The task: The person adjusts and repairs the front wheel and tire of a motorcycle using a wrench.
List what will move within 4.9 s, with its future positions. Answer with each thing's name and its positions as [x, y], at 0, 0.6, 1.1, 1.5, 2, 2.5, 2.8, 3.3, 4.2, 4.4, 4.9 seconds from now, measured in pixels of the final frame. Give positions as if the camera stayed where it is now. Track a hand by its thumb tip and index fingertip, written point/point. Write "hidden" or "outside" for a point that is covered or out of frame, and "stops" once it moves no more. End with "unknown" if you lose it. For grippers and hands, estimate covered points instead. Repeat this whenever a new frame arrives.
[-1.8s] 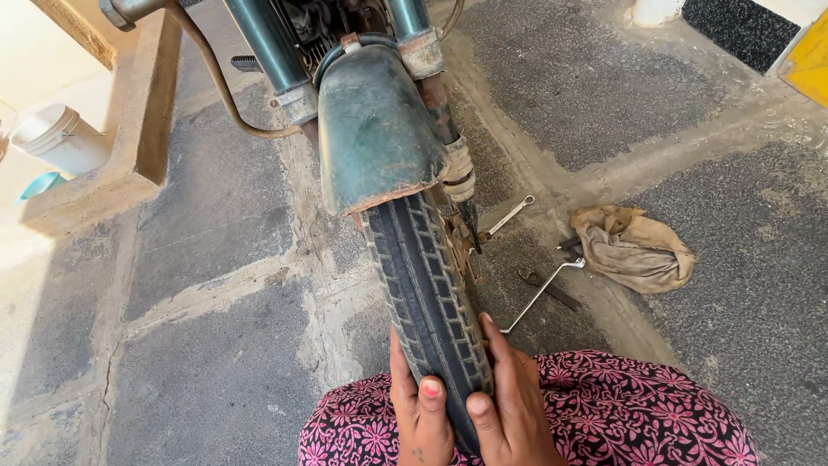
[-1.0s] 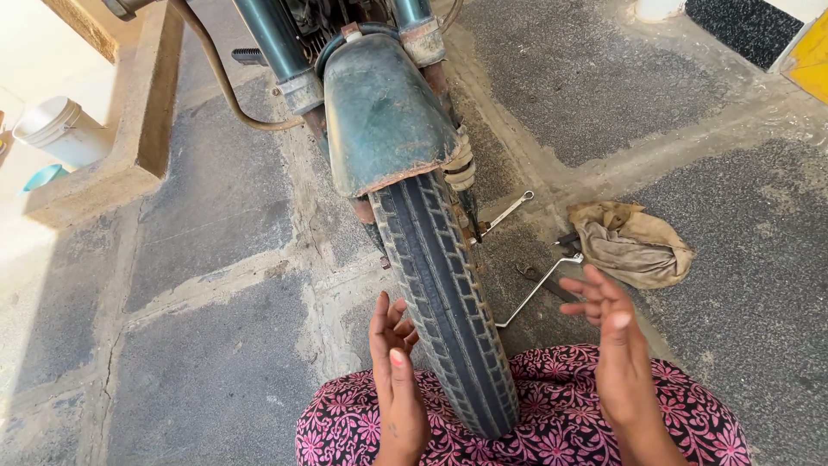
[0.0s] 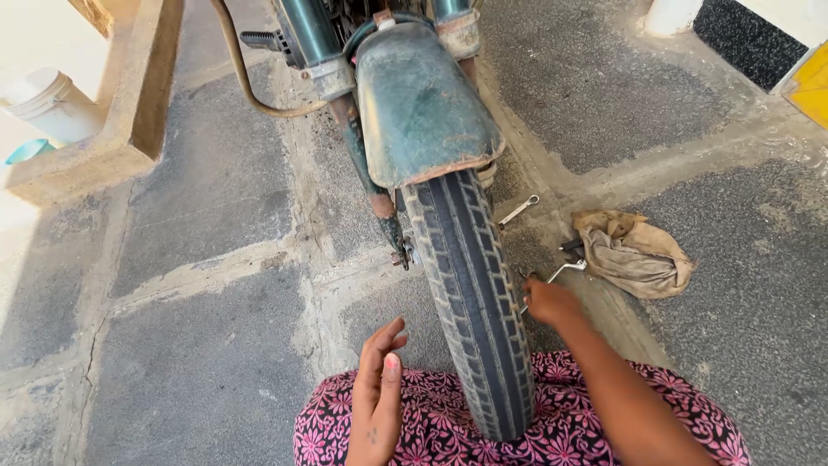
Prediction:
spoked motorcycle front wheel with tire: [466, 278] [466, 278] [466, 278] [466, 278] [468, 276] [456, 268] [443, 270] [445, 282] [467, 277] [454, 279] [459, 278]
left hand: [389, 352]/[399, 324] [403, 351]/[397, 324] [415, 363]/[415, 339] [436, 385]/[433, 349] [498, 431]/[463, 358] [501, 431]/[475, 354] [495, 423]/[473, 347] [480, 366]/[453, 314] [485, 410]/[442, 344] [475, 409]/[436, 342] [462, 402]/[419, 341]
right hand: [524, 296]/[528, 285] [551, 288]/[552, 287] [542, 248]/[538, 240] [566, 362]/[557, 313] [496, 430]/[520, 369] [499, 422]/[523, 365] [488, 413]/[513, 355] [490, 391]/[524, 327] [511, 427]/[559, 386] [497, 429]/[545, 384] [491, 399]/[534, 335]

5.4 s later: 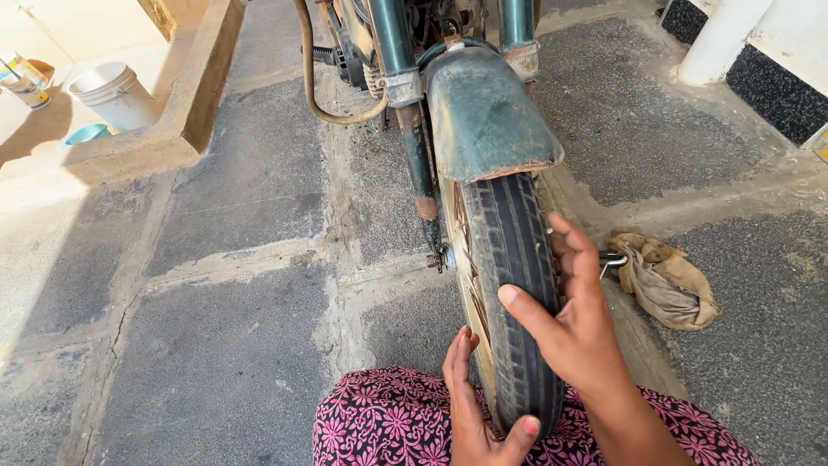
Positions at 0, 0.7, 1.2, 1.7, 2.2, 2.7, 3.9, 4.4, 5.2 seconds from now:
spoked motorcycle front wheel with tire: [505, 274] [519, 274] [546, 240] [551, 231] [503, 237] [493, 246] [525, 259] [516, 264] [523, 249]
left hand: [535, 417]/[458, 337] [556, 418]/[492, 341] [587, 399]/[515, 320] [595, 385]/[521, 309] [557, 411]/[509, 341] [543, 414]/[490, 344] [565, 356]/[507, 297] [510, 368]/[470, 317] [422, 344]/[420, 326]
right hand: [508, 292]/[555, 218] [560, 345]/[574, 281] [593, 320]/[609, 276] [602, 315]/[617, 284] [565, 344]/[584, 309] [555, 346]/[574, 312] [574, 286]/[600, 231] [531, 434]/[601, 364] [533, 403]/[615, 358]

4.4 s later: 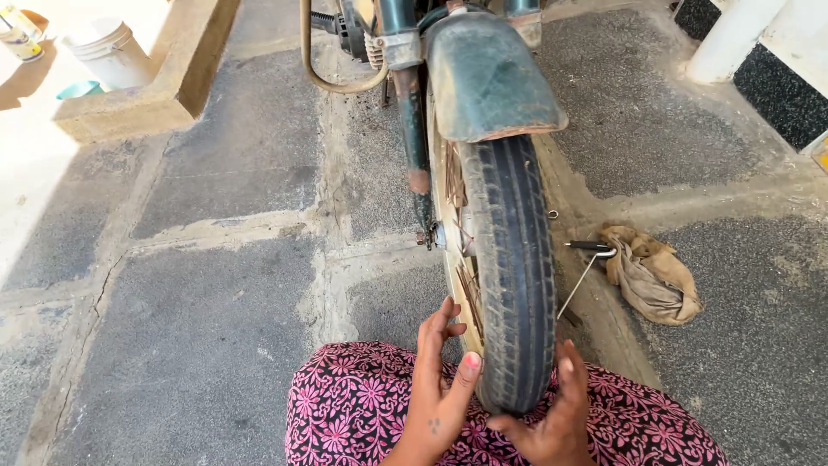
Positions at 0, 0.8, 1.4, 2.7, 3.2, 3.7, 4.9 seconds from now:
spoked motorcycle front wheel with tire: [498, 252] [511, 239] [494, 236] [506, 237] [504, 241] [501, 246] [501, 266]
left hand: [481, 355]/[448, 302] [401, 328]/[401, 310] [409, 330]/[411, 316] [417, 330]/[419, 321] [419, 337]/[423, 328] [421, 337]/[425, 329] [416, 342]/[419, 332]
right hand: [497, 421]/[573, 357] [504, 392]/[588, 353] [514, 330]/[604, 258] [611, 362]/[647, 317] unknown

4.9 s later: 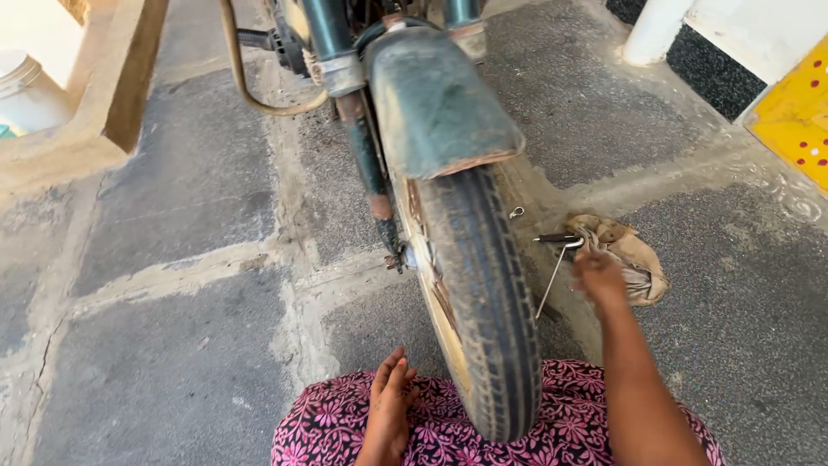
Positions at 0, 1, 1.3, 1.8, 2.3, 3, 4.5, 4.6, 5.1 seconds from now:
long silver offset ring wrench: [552, 278] [593, 265] [605, 385] [401, 342] [404, 343] [384, 352] [399, 374] [402, 351] [405, 329]
left hand: [401, 363]/[402, 351] [410, 358]/[410, 347] [390, 366]/[402, 348] [392, 328]/[407, 315] [395, 320]/[407, 309] [377, 317]/[390, 307] [400, 364]/[402, 349] [406, 355]/[410, 354] [406, 319]/[410, 305]
right hand: [576, 260]/[579, 265] [589, 275]/[582, 270] [568, 436]/[557, 406] [411, 373]/[406, 353] [411, 374]/[412, 350] [382, 409]/[386, 377] [409, 353]/[386, 350] [421, 337]/[404, 329] [410, 377]/[409, 358]

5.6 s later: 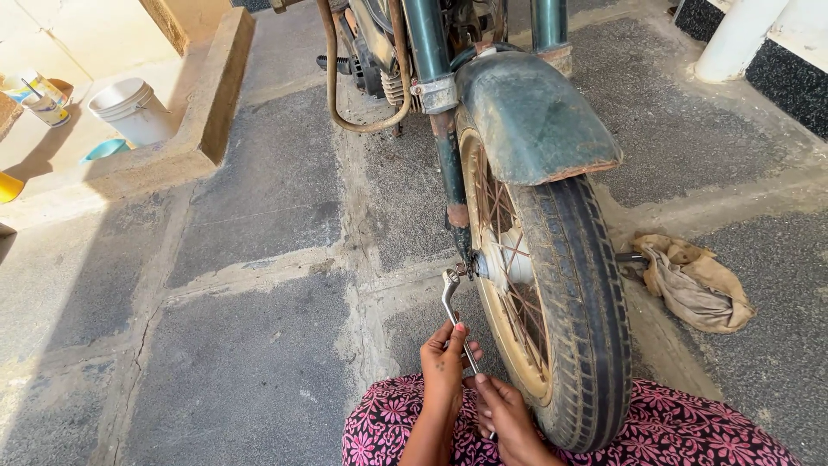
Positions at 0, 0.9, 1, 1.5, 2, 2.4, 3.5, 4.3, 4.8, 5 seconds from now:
long silver offset ring wrench: [466, 347] [449, 359] [451, 359] [450, 357] [454, 362] [457, 360] stops
left hand: [461, 325]/[464, 318] [453, 316]/[449, 305] [456, 315]/[449, 302] [449, 314]/[455, 306] [451, 315]/[447, 299] [457, 310]/[457, 307] [465, 431]/[459, 407] [437, 424]/[433, 407] [438, 419]/[433, 400] [446, 415]/[444, 396]
right hand: [478, 377]/[466, 384] [456, 377]/[437, 385] [457, 379]/[438, 385] [457, 383]/[444, 384] [459, 388]/[447, 388] [460, 391]/[451, 384] [466, 416]/[467, 405] [468, 417]/[469, 407] [468, 414]/[469, 406] [472, 412]/[474, 405]

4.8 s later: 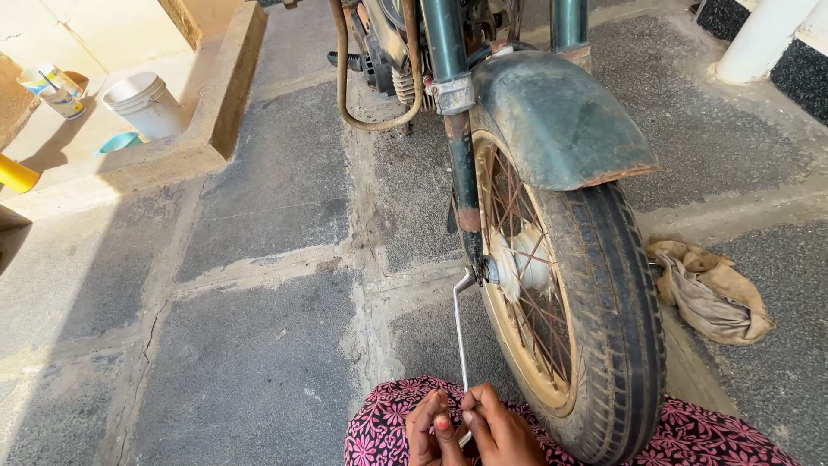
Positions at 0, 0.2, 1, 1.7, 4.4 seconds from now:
spoked motorcycle front wheel with tire: [578, 290] [578, 290] [581, 287] [575, 288] [588, 306]
long silver offset ring wrench: [463, 356] [464, 356] [468, 357] [457, 355] [447, 286]
left hand: [438, 417]/[434, 398] [447, 414]/[446, 394] [459, 390]/[484, 390] [458, 387]/[469, 417] [407, 323]/[407, 297]
right hand: [469, 413]/[470, 405] [473, 412]/[475, 405] [642, 372]/[674, 286] [610, 376]/[650, 306] [675, 348]/[655, 346]

